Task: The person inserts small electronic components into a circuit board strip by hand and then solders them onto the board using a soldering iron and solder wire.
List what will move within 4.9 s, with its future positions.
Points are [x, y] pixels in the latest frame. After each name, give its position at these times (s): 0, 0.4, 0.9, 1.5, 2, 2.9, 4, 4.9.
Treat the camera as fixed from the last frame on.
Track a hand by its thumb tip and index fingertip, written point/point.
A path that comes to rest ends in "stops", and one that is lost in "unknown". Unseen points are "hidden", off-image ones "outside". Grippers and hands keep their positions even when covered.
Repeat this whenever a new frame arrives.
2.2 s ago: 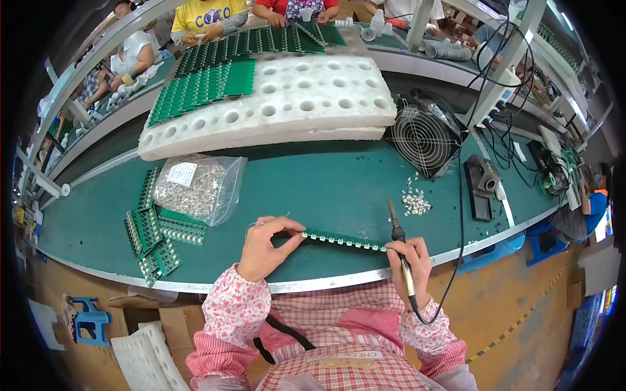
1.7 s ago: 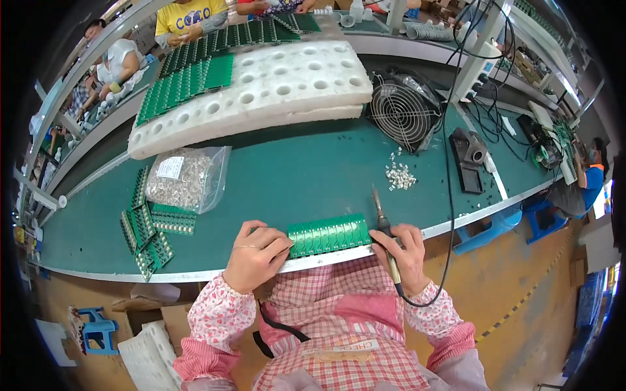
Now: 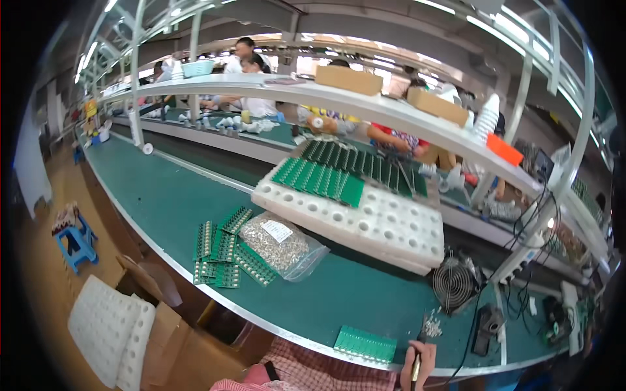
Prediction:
soldering iron: [419, 358] [418, 352] [422, 354] [416, 354] [417, 355] [421, 349] [412, 357] [406, 383]
left hand: [371, 390]/[368, 383] outside/[393, 384] outside/[375, 383] outside/[378, 370] [371, 390]/[369, 369] [341, 352]/[332, 339] [284, 342]/[282, 336] outside
right hand: [406, 353]/[407, 347] [414, 351]/[413, 345] [415, 352]/[414, 346] [407, 355]/[410, 349] [405, 356]/[408, 350] [409, 358]/[411, 350] [397, 361]/[401, 353] outside/[388, 381]

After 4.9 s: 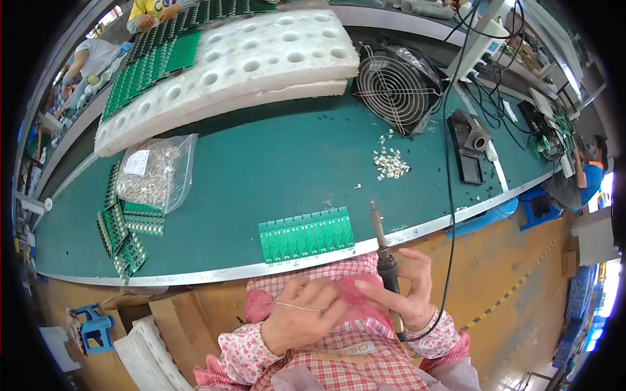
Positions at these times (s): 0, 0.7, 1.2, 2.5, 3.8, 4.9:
soldering iron: [389, 274] [388, 267] [421, 269] [431, 260] [417, 272] [396, 276]
thin solder wire: [298, 308] [291, 283] [300, 265] [298, 264] [293, 264] [279, 269]
left hand: [338, 310]/[328, 307] [338, 292]/[326, 292] [335, 268]/[331, 271] [335, 268]/[330, 270] [331, 271]/[324, 271] [313, 274]/[303, 280]
right hand: [368, 294]/[360, 285] [372, 290]/[376, 273] [418, 267]/[415, 256] [436, 255]/[432, 250] [411, 268]/[420, 262] [388, 274]/[397, 267]

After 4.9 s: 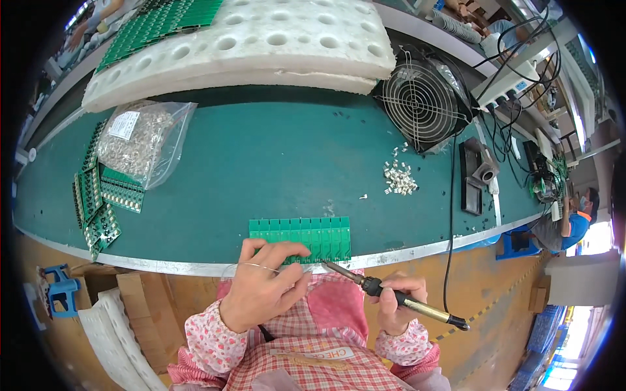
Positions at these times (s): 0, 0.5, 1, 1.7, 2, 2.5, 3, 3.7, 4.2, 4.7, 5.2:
soldering iron: [385, 291] [382, 292] [394, 292] [376, 291] [376, 292] [388, 299] [343, 294] [371, 295] [367, 295] [378, 295] [364, 294]
thin solder wire: [264, 267] [266, 267] [266, 268] [261, 269] [262, 267] [263, 277] [249, 302] [238, 271] [239, 271] [233, 270] [229, 268]
left hand: [300, 276]/[290, 282] [304, 275]/[295, 278] [303, 277]/[293, 280] [295, 277]/[290, 278] [296, 275]/[292, 275] [298, 284]/[292, 282] [293, 309]/[282, 306] [282, 278]/[269, 284] [284, 275]/[273, 281] [276, 278]/[267, 283] [272, 277]/[259, 284]
right hand: [377, 288]/[387, 282] [375, 289]/[385, 283] [388, 291]/[397, 284] [369, 288]/[379, 282] [367, 290]/[378, 283] [368, 298]/[383, 292] [331, 304]/[323, 297] [362, 294]/[373, 284] [359, 294]/[371, 286] [370, 293]/[382, 285] [355, 293]/[365, 284]

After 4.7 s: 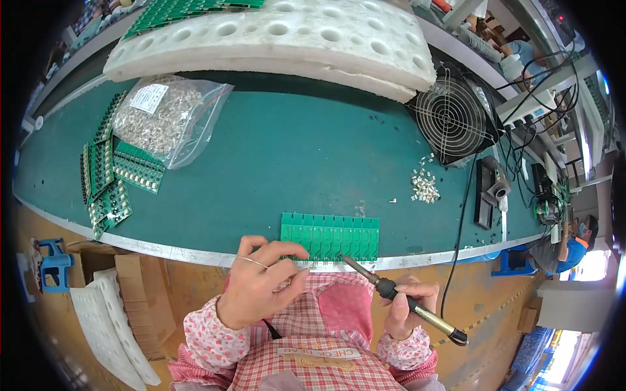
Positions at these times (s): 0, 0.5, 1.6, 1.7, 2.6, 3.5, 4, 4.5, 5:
soldering iron: [398, 296] [386, 295] [373, 297] [383, 295] [374, 298] [367, 293] [368, 295] [360, 294] [356, 295]
thin solder wire: [256, 262] [253, 260] [252, 260] [251, 260] [254, 259] [243, 259] [243, 258] [235, 255] [240, 254]
left hand: [300, 274]/[292, 278] [297, 272]/[284, 278] [294, 274]/[285, 276] [293, 274]/[282, 277] [296, 273]/[285, 274] [286, 274]/[275, 275] [287, 271]/[277, 272] [276, 272]/[270, 273] [281, 271]/[274, 272]
right hand: [391, 294]/[403, 286] [378, 293]/[388, 285] [364, 296]/[377, 286] [370, 296]/[384, 286] [366, 295]/[378, 287] [359, 292]/[369, 283] [360, 294]/[373, 284] [352, 293]/[364, 283] [345, 292]/[359, 285]

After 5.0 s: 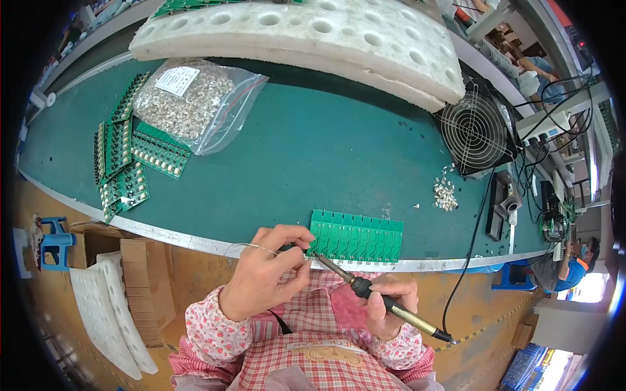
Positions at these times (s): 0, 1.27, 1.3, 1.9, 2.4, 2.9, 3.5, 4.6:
green circuit board strip: [356, 236] [362, 223] [363, 222] [361, 215] [363, 217] [367, 211] [380, 205] [361, 209]
soldering iron: [376, 295] [416, 244] [415, 240] [414, 237] [414, 234] [413, 238] [381, 252] [492, 268]
thin solder wire: [263, 248] [291, 205] [293, 202] [293, 194] [302, 180] [310, 166] [299, 134] [314, 211]
left hand: [303, 267]/[297, 268] [306, 225]/[313, 211] [305, 223]/[312, 209] [307, 210]/[308, 199] [307, 210]/[308, 201] [319, 189]/[327, 177] [304, 141]/[297, 142] [321, 218]/[311, 218]
right hand: [364, 292]/[379, 285] [401, 239]/[414, 224] [402, 237]/[413, 224] [400, 230]/[408, 220] [400, 229]/[409, 220] [397, 238]/[406, 229] [373, 263]/[371, 248] [495, 248]/[496, 238]

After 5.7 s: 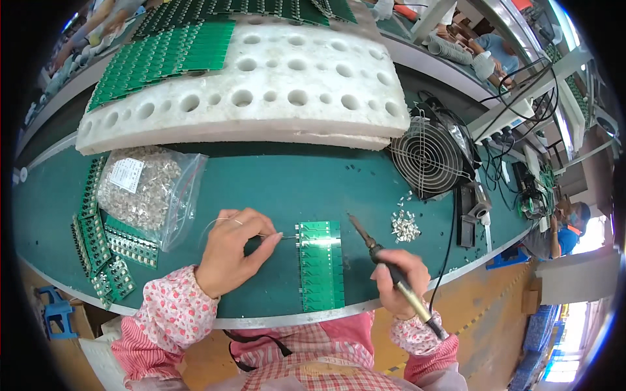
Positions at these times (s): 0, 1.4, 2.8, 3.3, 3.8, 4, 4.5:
soldering iron: [389, 269] [370, 238] [369, 243] [367, 243] [371, 252] stops
thin solder wire: [235, 221] [252, 218] [255, 217] [249, 220] [253, 222] stops
left hand: [274, 239]/[269, 239] [288, 235]/[279, 238] [292, 232]/[282, 232] [286, 236]/[277, 241] [287, 239]/[281, 241] [290, 244]/[283, 242] [291, 243]/[284, 241]
right hand: [375, 262]/[381, 255] [368, 229]/[370, 232] [364, 235]/[368, 236] [361, 237]/[365, 236] [369, 244]/[371, 245] stops

